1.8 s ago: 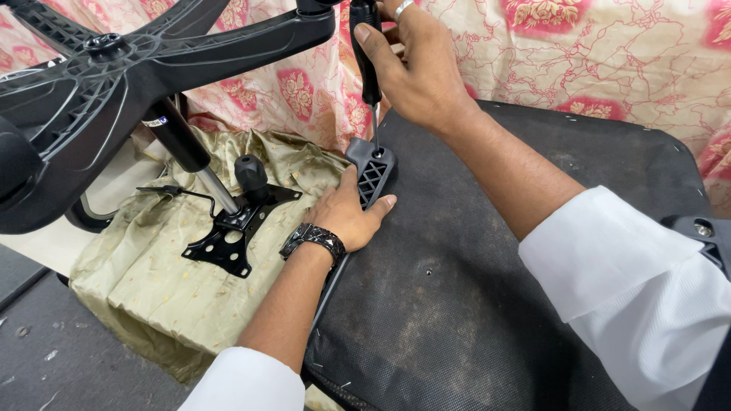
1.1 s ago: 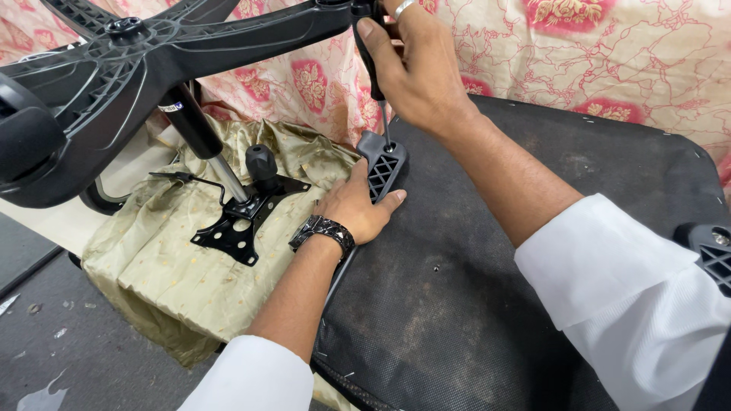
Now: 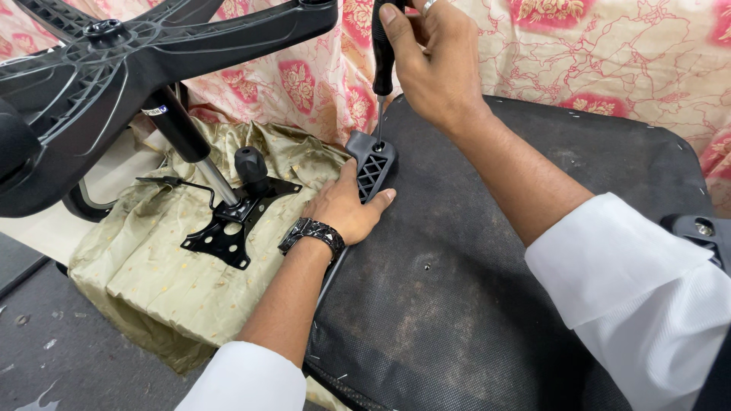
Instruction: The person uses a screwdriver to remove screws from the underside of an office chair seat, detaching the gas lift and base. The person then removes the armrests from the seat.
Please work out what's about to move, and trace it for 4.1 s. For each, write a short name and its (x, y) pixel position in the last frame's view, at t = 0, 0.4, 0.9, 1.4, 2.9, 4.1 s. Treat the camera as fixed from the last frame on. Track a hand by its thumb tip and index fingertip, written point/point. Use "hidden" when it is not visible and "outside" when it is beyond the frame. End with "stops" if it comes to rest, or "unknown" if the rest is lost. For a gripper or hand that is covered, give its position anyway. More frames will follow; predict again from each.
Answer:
left hand: (392, 195)/(347, 157) (391, 196)/(347, 157) (393, 196)/(348, 158) (387, 159)/(358, 136) (379, 148)/(373, 139) (381, 152)/(373, 137)
right hand: (387, 11)/(391, 16) (388, 12)/(393, 5) (409, 1)/(403, 16) (392, 2)/(397, 9) (386, 13)/(398, 18) (393, 6)/(406, 33)

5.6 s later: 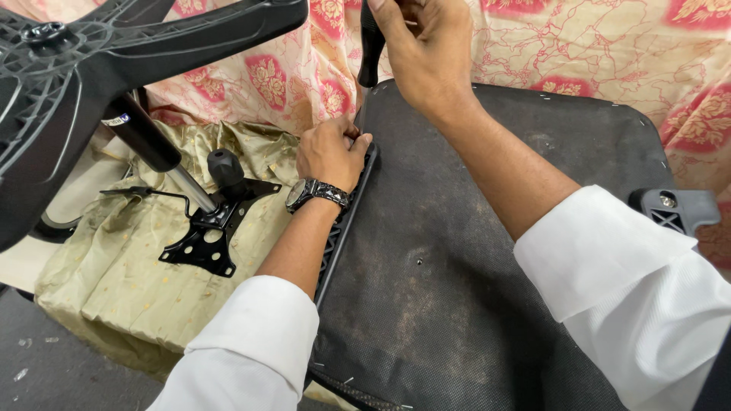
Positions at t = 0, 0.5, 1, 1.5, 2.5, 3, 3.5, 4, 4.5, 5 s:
black-handled screwdriver: (370, 60) (363, 57) (352, 56) (352, 53) (362, 60) (370, 64) (371, 61) (359, 60) (367, 62) (365, 63)
right hand: outside/(378, 8) outside (339, 3)/outside (341, 4)/outside (352, 19)/outside (356, 19)/outside outside (350, 9)/outside (359, 18)/outside (354, 19)/outside

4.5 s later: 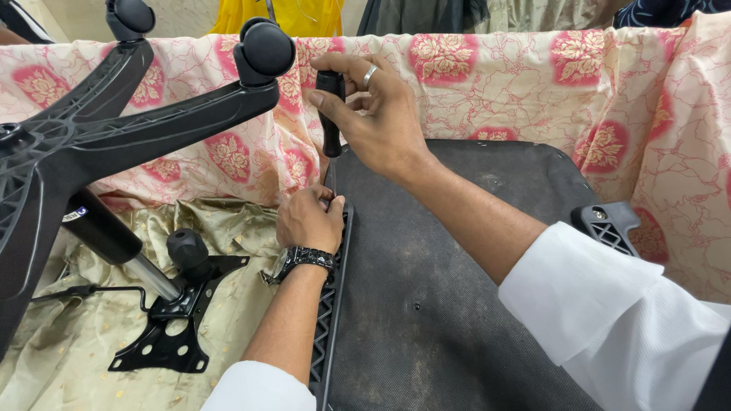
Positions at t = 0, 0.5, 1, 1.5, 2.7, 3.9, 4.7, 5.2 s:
right hand: (320, 102)/(324, 70) (317, 104)/(321, 69) (317, 93)/(310, 57) (307, 101)/(310, 65) (305, 100)/(312, 64) (312, 89)/(319, 46) (322, 80)/(316, 53) (312, 81)/(314, 45)

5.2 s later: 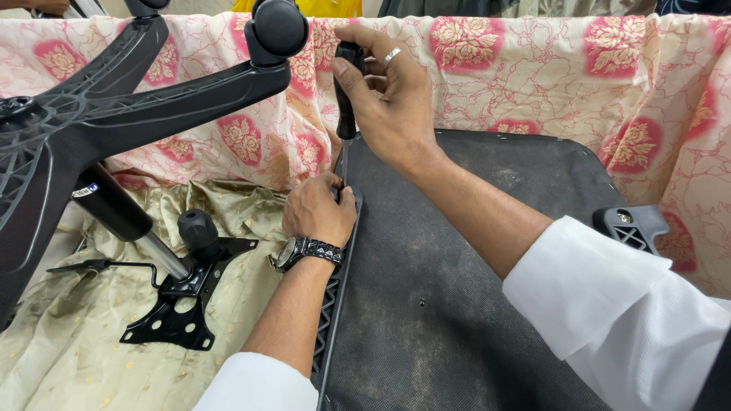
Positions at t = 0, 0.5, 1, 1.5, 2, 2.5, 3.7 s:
right hand: (333, 62)/(337, 24) (349, 65)/(345, 24) (333, 67)/(338, 32) (340, 68)/(342, 35) (320, 69)/(330, 37) (331, 56)/(326, 23) (321, 72)/(326, 41)

